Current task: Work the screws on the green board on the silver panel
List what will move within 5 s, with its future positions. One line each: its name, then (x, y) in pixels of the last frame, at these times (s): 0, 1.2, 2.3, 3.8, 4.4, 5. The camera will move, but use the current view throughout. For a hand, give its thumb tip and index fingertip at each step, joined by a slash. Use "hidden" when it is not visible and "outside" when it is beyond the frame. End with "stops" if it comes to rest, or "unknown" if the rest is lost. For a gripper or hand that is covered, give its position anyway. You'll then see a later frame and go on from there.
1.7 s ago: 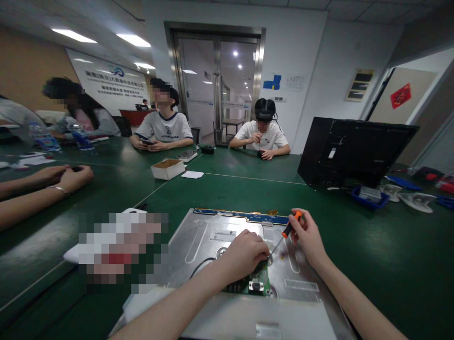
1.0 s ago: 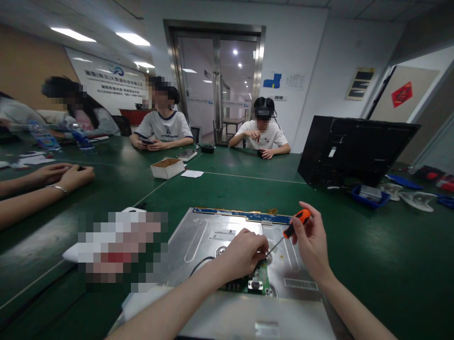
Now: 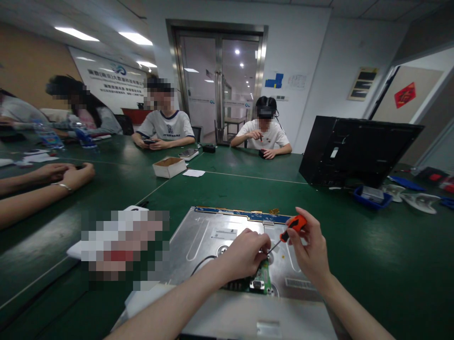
orange and black screwdriver: (287, 234) (281, 232) (282, 231) (277, 233) (280, 231) (281, 231)
right hand: (290, 229)/(293, 211) (279, 234)/(289, 208) (280, 235)/(291, 207) (276, 243)/(281, 216) (277, 236)/(286, 209) (281, 232)/(288, 206)

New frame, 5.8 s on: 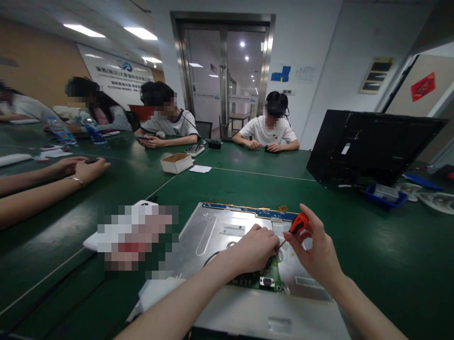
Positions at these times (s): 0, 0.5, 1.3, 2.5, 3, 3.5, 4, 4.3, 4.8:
right hand: (288, 233)/(299, 204) (289, 230)/(298, 203) (287, 231)/(298, 205) (293, 232)/(297, 207) (295, 229)/(298, 204) (296, 227)/(297, 205) (300, 227)/(298, 204) (292, 231)/(296, 212) (292, 231)/(297, 213)

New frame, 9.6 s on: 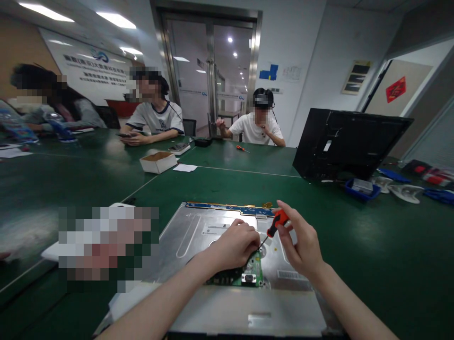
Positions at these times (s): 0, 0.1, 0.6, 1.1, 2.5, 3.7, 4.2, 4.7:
orange and black screwdriver: (272, 230) (271, 228) (264, 221) (263, 225) (269, 228) (264, 225) stops
right hand: (280, 227)/(276, 205) (278, 225)/(273, 205) (257, 218)/(263, 207) (259, 220)/(262, 215) (258, 221)/(265, 217) (265, 222)/(260, 213) (269, 225)/(263, 215) (267, 224)/(263, 216)

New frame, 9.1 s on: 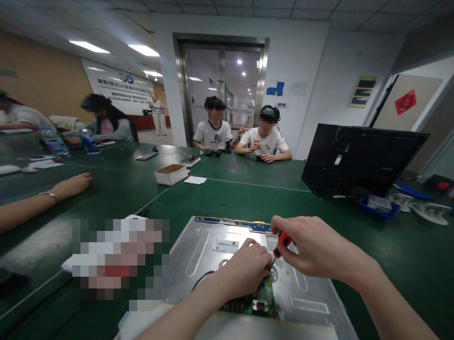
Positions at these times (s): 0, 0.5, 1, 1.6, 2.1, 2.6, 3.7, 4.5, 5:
right hand: (279, 248)/(275, 239) (276, 244)/(277, 238) (274, 240)/(280, 238) (281, 244)/(277, 239) (281, 242)/(276, 237) (281, 246)/(276, 238) (272, 241)/(279, 240) (277, 245)/(274, 237) (272, 242)/(277, 241)

